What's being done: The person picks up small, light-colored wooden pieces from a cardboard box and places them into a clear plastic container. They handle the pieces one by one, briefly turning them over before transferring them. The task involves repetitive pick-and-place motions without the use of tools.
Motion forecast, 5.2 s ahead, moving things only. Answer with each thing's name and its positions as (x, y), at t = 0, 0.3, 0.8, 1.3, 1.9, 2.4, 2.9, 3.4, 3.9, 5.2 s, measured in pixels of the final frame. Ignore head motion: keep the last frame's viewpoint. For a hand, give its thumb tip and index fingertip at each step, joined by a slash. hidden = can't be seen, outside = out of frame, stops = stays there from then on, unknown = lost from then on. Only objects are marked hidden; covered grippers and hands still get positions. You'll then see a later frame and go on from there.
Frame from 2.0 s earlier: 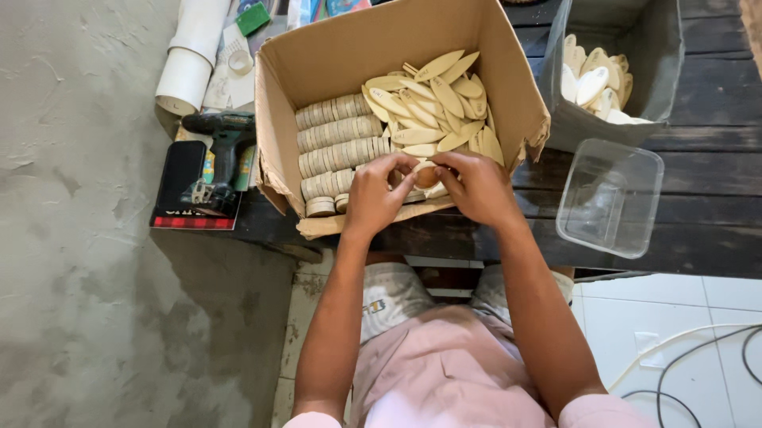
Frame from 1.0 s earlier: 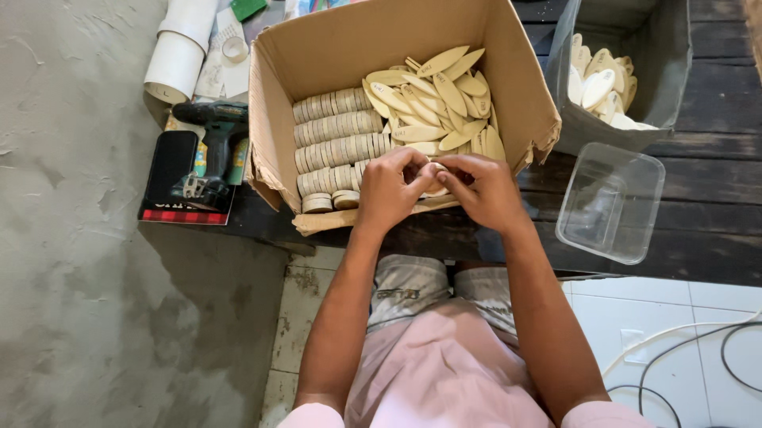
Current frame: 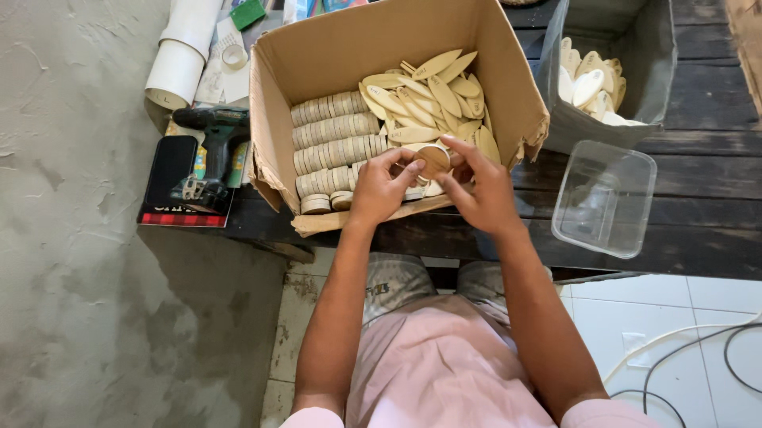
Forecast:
round wooden disc: (432, 163) (433, 167) (504, 169) (586, 176) (579, 177) stops
round wooden disc: hidden hidden hidden hidden (398, 192) (398, 192) (401, 194) (409, 177) (418, 162) (426, 161)
left hand: (421, 164)/(424, 162) (420, 160)/(425, 170) (434, 177)/(436, 170) (426, 172)/(429, 175) (361, 143)/(371, 142) (367, 146)/(375, 143) (372, 148)/(379, 144) (371, 147)/(378, 143) (415, 160)/(416, 173) (414, 170)/(411, 160)
right hand: (441, 172)/(440, 150) (439, 175)/(439, 162) (514, 175)/(523, 144) (589, 174)/(587, 161) (467, 165)/(466, 146) (410, 189)/(407, 187) (403, 195)/(411, 185) (411, 195)/(414, 166) (421, 172)/(433, 144) (440, 152)/(429, 166)

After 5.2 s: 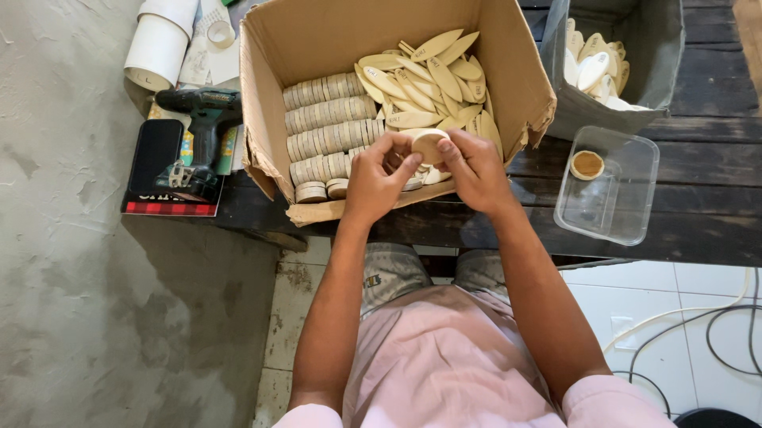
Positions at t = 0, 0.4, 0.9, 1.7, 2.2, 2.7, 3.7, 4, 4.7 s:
round wooden disc: (430, 147) (423, 146) (612, 146) (591, 161) (575, 167) (573, 159) stops
left hand: (416, 157)/(412, 147) (410, 152)/(408, 159) (405, 146)/(410, 160) (404, 145)/(410, 159) (403, 145)/(409, 157) (400, 145)/(408, 158) (372, 135)/(383, 144) (374, 135)/(384, 144) (396, 150)/(393, 123)
right hand: (443, 138)/(431, 153) (421, 161)/(420, 130) (621, 148)/(621, 132) (584, 184)/(612, 166) (565, 183)/(587, 171) (565, 176)/(595, 161) (390, 162)/(405, 140) (405, 148)/(404, 141) (417, 150)/(408, 139)

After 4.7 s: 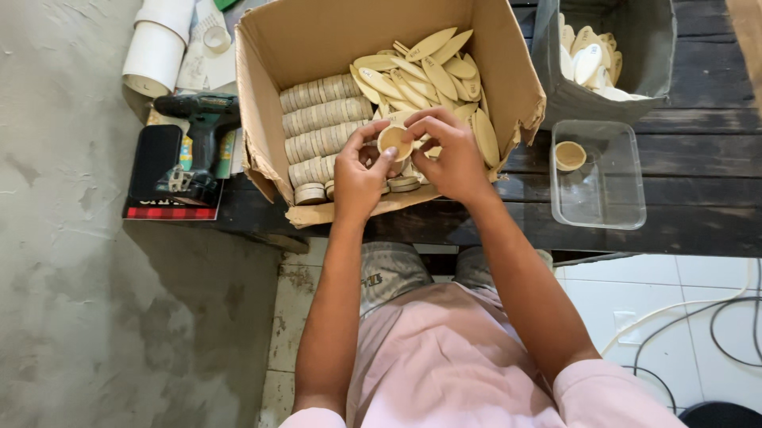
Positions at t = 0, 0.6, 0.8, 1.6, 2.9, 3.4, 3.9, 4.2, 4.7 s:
round wooden disc: (395, 143) (396, 153) (405, 155) (397, 140) (583, 147) (570, 148) (569, 148) (568, 150) (557, 150)
left hand: (393, 150)/(390, 123) (383, 139)/(383, 133) (393, 144)/(394, 137) (379, 140)/(378, 126) (392, 143)/(403, 157) (393, 145)/(404, 154) (392, 147)/(403, 155) stops
right hand: (414, 149)/(405, 138) (403, 169)/(390, 125) (400, 153)/(395, 142) (399, 162)/(398, 114) (589, 156)/(606, 137) (572, 159)/(586, 147) (568, 168)/(587, 149) (567, 166)/(586, 150) (546, 162)/(570, 132)

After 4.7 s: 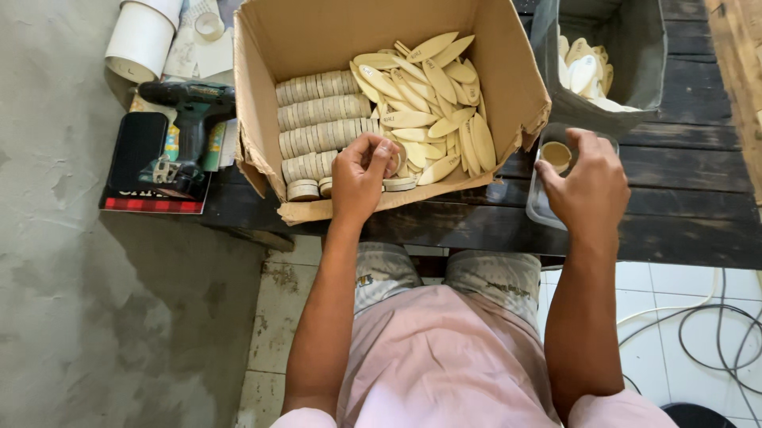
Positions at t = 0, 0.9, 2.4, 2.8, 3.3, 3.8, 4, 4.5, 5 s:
round wooden disc: (399, 183) (397, 179) (399, 154) (401, 153) (390, 152) (392, 139) (396, 140) (388, 139) (387, 136)
left hand: (386, 143)/(397, 154) (393, 133)/(396, 140) (391, 149)/(393, 145) (391, 149)/(393, 147) (380, 141)/(386, 154) (382, 159)/(387, 125) (384, 162)/(384, 120) (382, 161)/(376, 125) (382, 158)/(372, 121)
right hand: (540, 168)/(565, 139) (396, 180)/(402, 175) (406, 175)/(413, 134) (413, 147)/(408, 132) (403, 168)/(400, 128) (402, 159)/(395, 116) (408, 157)/(398, 115) (406, 153)/(397, 120) (404, 152)/(395, 116)

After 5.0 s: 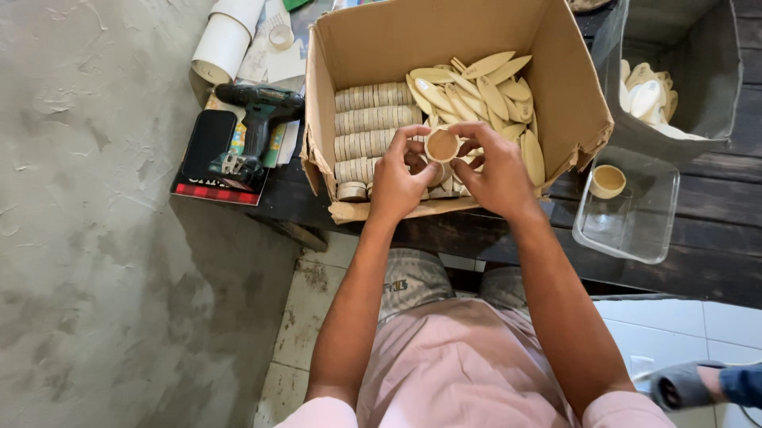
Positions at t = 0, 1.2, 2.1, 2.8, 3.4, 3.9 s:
left hand: (434, 166)/(429, 130) (427, 147)/(429, 139) (434, 143)/(437, 146) (428, 144)/(433, 149) (430, 150)/(439, 128) (429, 149)/(439, 141)

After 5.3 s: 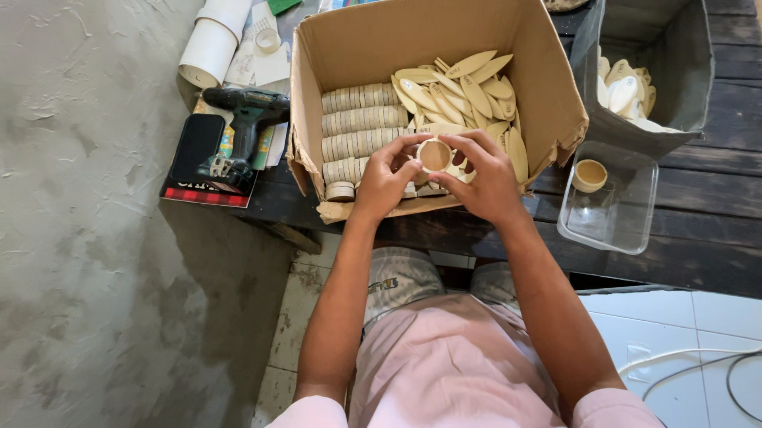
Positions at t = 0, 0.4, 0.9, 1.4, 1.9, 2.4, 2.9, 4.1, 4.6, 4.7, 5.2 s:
round wooden disc: (435, 155) (434, 155) (437, 156) (493, 149) (492, 284) hidden hidden hidden hidden hidden hidden
round wooden disc: hidden hidden hidden (426, 168) (426, 168) (426, 168) (426, 168) (427, 152) (434, 151) (432, 152) (434, 158)
left hand: (420, 163)/(429, 137) (418, 165)/(428, 137) (432, 169)/(435, 142) (417, 150)/(426, 142) (429, 156)/(432, 147) (420, 157)/(427, 150) (396, 144)/(405, 137) (412, 149)/(418, 149) (416, 155)/(424, 159) stops
right hand: (432, 171)/(441, 135) (432, 171)/(442, 134) (438, 163)/(441, 141) (503, 156)/(507, 148) (550, 198)/(553, 195) (543, 201)/(548, 197) (464, 164)/(468, 160) (427, 173)/(427, 126) (428, 170)/(441, 132) (426, 171)/(437, 130) (427, 176)/(434, 137)

